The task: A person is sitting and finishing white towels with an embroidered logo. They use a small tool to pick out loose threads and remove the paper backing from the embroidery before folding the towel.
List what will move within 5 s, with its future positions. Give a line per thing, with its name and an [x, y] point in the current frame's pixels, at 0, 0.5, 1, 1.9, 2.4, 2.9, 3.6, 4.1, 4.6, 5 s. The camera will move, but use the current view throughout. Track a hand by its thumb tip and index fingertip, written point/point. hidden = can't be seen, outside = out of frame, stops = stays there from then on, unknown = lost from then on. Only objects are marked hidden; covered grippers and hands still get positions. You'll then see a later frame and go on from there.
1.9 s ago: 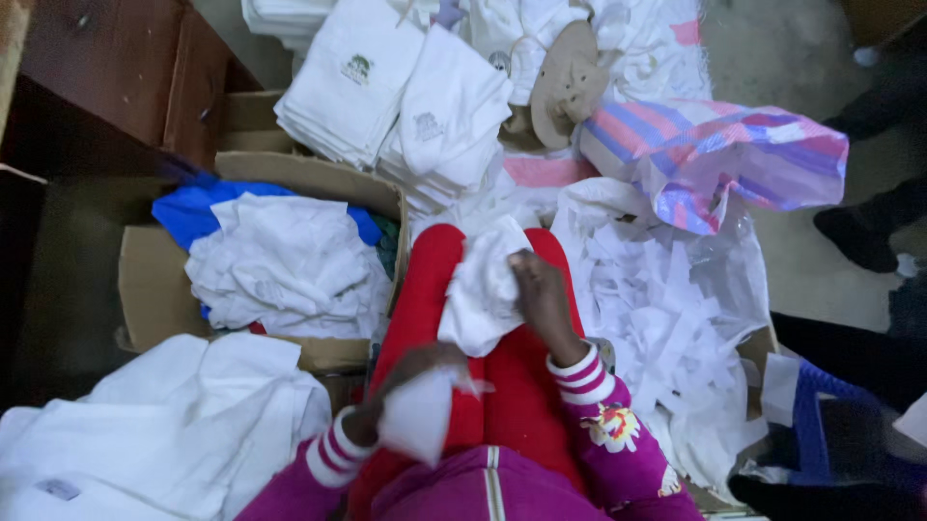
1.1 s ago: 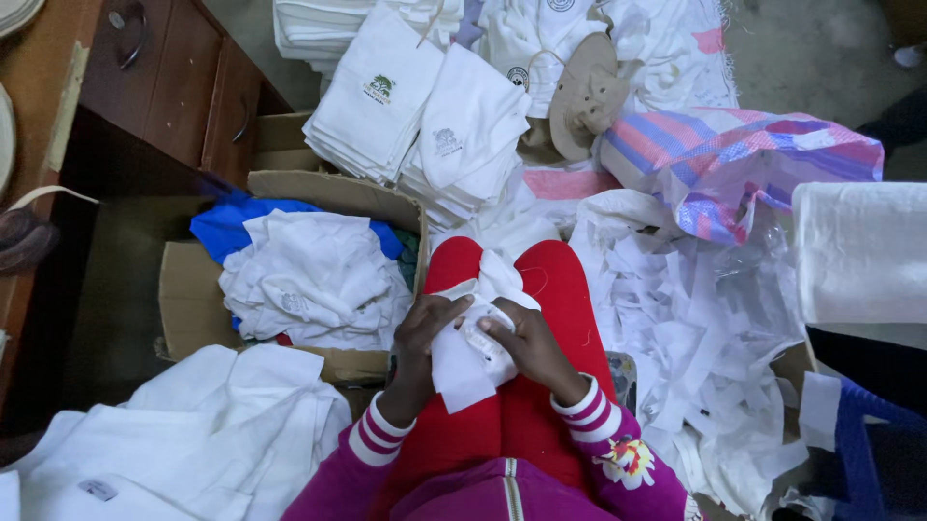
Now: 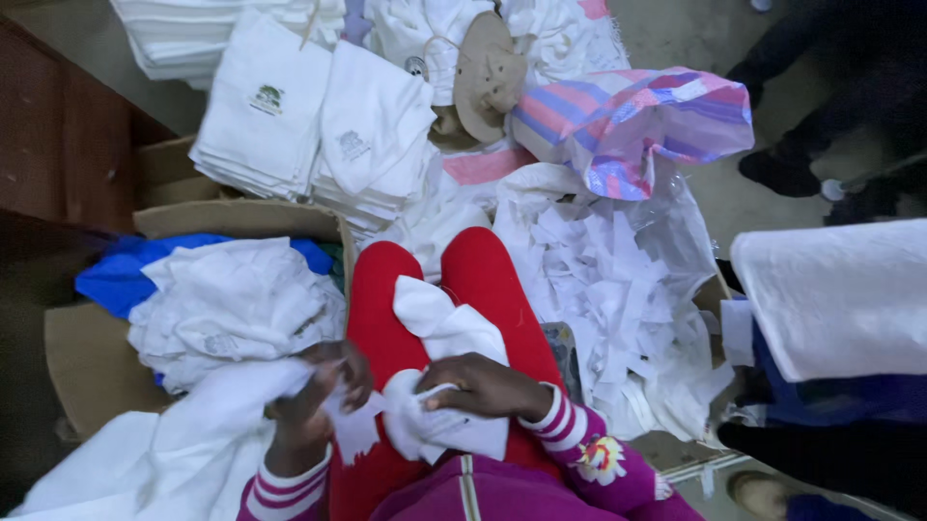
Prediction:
white embroidered towel: [449, 369] [454, 361] [460, 368] [234, 410] hidden hidden hidden hidden hidden hidden
white towel with green tree logo: [427, 220] [427, 220] [427, 220] [427, 220] [427, 220] [419, 336] [395, 343] [387, 343] stops
white paper backing sheet: [297, 385] [473, 370] [641, 273] hidden hidden hidden hidden hidden hidden hidden
white paper backing sheet: hidden hidden hidden hidden hidden hidden [429, 380] [449, 397] [465, 358] [452, 366]
left hand: [335, 387]/[351, 403] [457, 378]/[462, 301] [470, 425]/[463, 347] [219, 379]/[221, 344] [383, 317]/[385, 308] [428, 427]/[454, 427] [362, 376]/[372, 389] [416, 385]/[392, 371] [457, 365]/[447, 369] [471, 399]/[463, 415]
right hand: [437, 403]/[436, 402] [468, 380]/[464, 326] [671, 273]/[673, 270] [498, 327]/[505, 295] [474, 378]/[497, 323] [469, 326]/[481, 279] [460, 418]/[428, 398] [461, 372]/[472, 347] [488, 340]/[501, 335] [458, 366]/[487, 334]

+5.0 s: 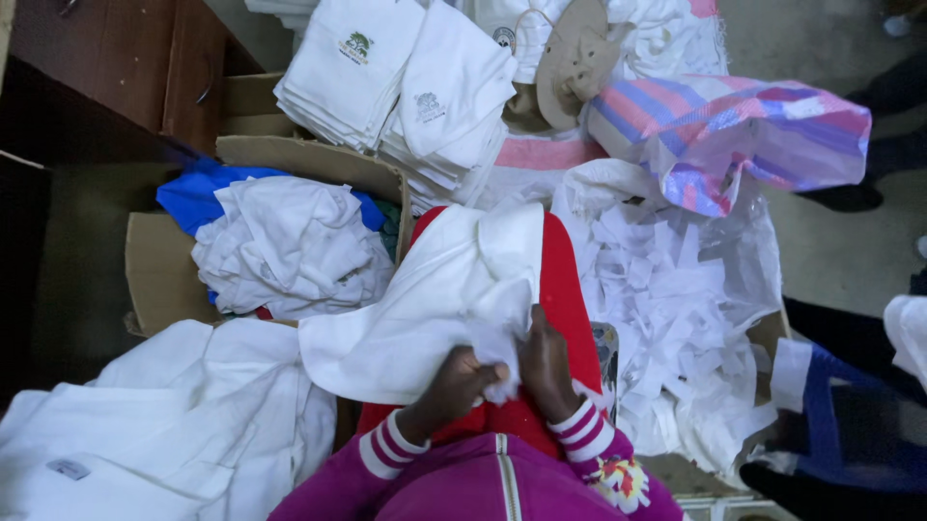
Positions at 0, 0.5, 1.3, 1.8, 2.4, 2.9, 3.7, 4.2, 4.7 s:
white towel with green tree logo: [435, 307] [446, 303] [439, 303] [439, 301] [444, 303] [439, 300] [432, 283] stops
white paper backing sheet: [497, 340] [529, 335] [518, 330] [516, 338] [502, 360] [503, 446] [458, 306] [453, 294] [477, 306]
left hand: [514, 375]/[503, 389] [543, 336]/[522, 309] [507, 311]/[501, 291] [517, 327]/[511, 305] [483, 363]/[496, 357] [506, 406]/[509, 410] [488, 303]/[479, 321] [463, 287]/[462, 309] [465, 317]/[481, 299]
right hand: [501, 341]/[534, 315] [550, 328]/[545, 331] [560, 291]/[549, 289] [517, 301]/[514, 313] [594, 258]/[586, 263] [519, 280]/[506, 283] [637, 252]/[630, 236] [506, 289]/[493, 286] [485, 326]/[480, 307]

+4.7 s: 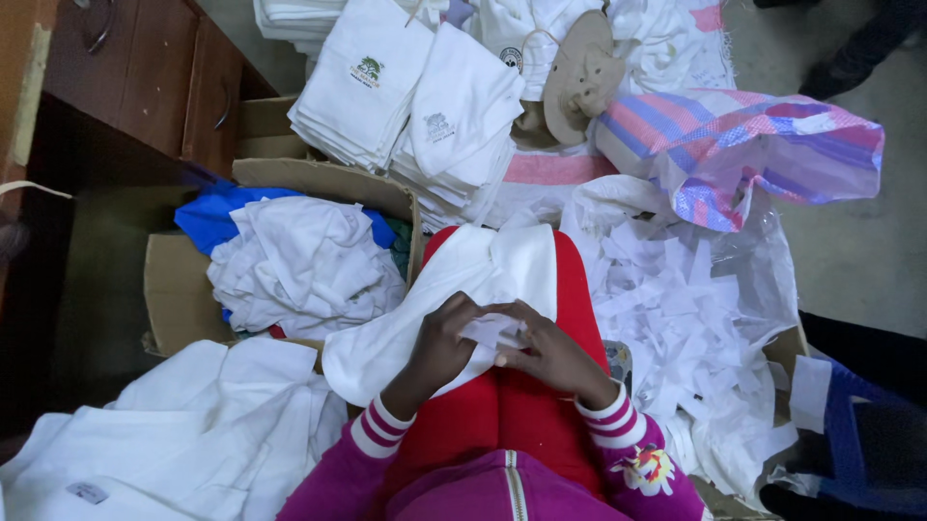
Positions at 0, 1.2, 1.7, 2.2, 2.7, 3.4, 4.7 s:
white towel with green tree logo: [442, 307] [441, 314] [448, 302] [454, 304] [460, 302] [460, 294] [458, 294]
white paper backing sheet: [490, 331] [482, 353] [437, 371] [656, 306] hidden hidden hidden
left hand: [476, 342]/[493, 324] [483, 352]/[485, 349] [453, 363]/[451, 351] [565, 381]/[573, 319] [501, 322]/[496, 313] [564, 354]/[579, 286] [525, 342]/[512, 284]
right hand: [498, 352]/[492, 332] [499, 337]/[494, 344] [527, 335]/[507, 335] [653, 304]/[648, 311] [501, 326]/[493, 305] [609, 299]/[558, 290] [526, 322]/[519, 276]

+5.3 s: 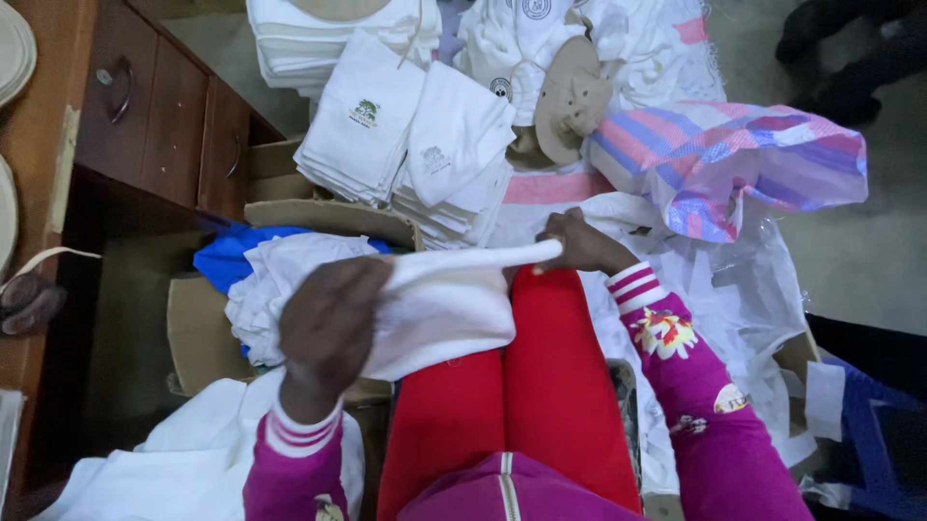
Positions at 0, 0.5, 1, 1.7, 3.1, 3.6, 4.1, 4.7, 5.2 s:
white towel with green tree logo: [442, 307] [455, 180] [424, 258] [467, 174] [452, 276] [439, 269] [453, 281] [423, 102] [468, 355]
left hand: [389, 296]/[406, 275] [336, 279]/[340, 270] [469, 286]/[450, 238] [330, 196]/[318, 180] [482, 323]/[471, 291] [502, 316]/[496, 300] [451, 282]/[480, 275] [236, 77]/[208, 48] [299, 408]/[290, 413]
right hand: [532, 283]/[542, 258] [527, 259]/[528, 253] [473, 263]/[468, 257] [629, 139]/[622, 145] [506, 284]/[504, 263] [509, 306]/[509, 266] [487, 368]/[482, 359] [649, 79]/[643, 71] [668, 424]/[648, 407]

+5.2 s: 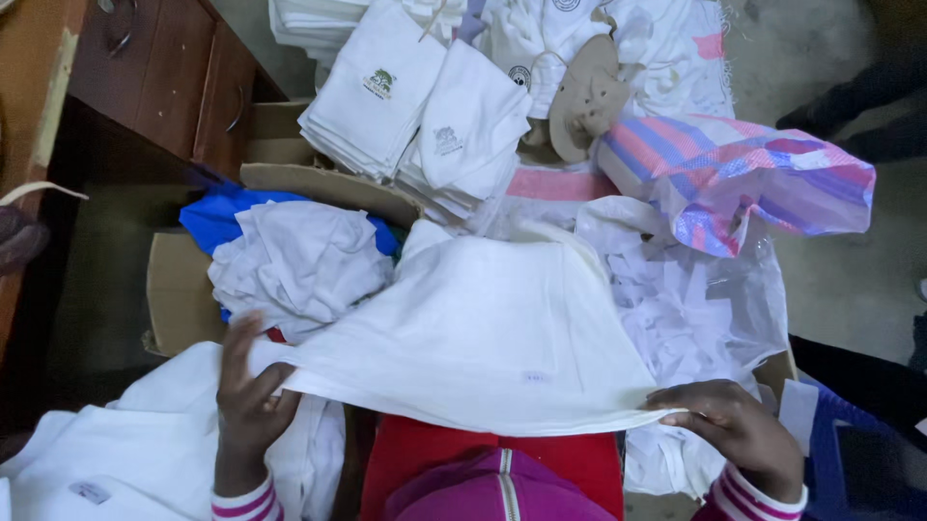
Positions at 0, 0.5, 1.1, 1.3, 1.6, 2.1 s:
white towel with green tree logo: [478, 340] [504, 397] [489, 338] [497, 341] [490, 333] [498, 336]
left hand: [299, 378]/[288, 382] outside/[221, 509] [382, 265]/[364, 250] [403, 304]/[388, 284] [449, 310]/[456, 279] [467, 307]/[472, 278]
right hand: [674, 427]/[654, 408] [816, 477]/[793, 464] [597, 262]/[594, 256] [632, 256]/[601, 259] [544, 347]/[536, 348] [604, 270]/[625, 257]

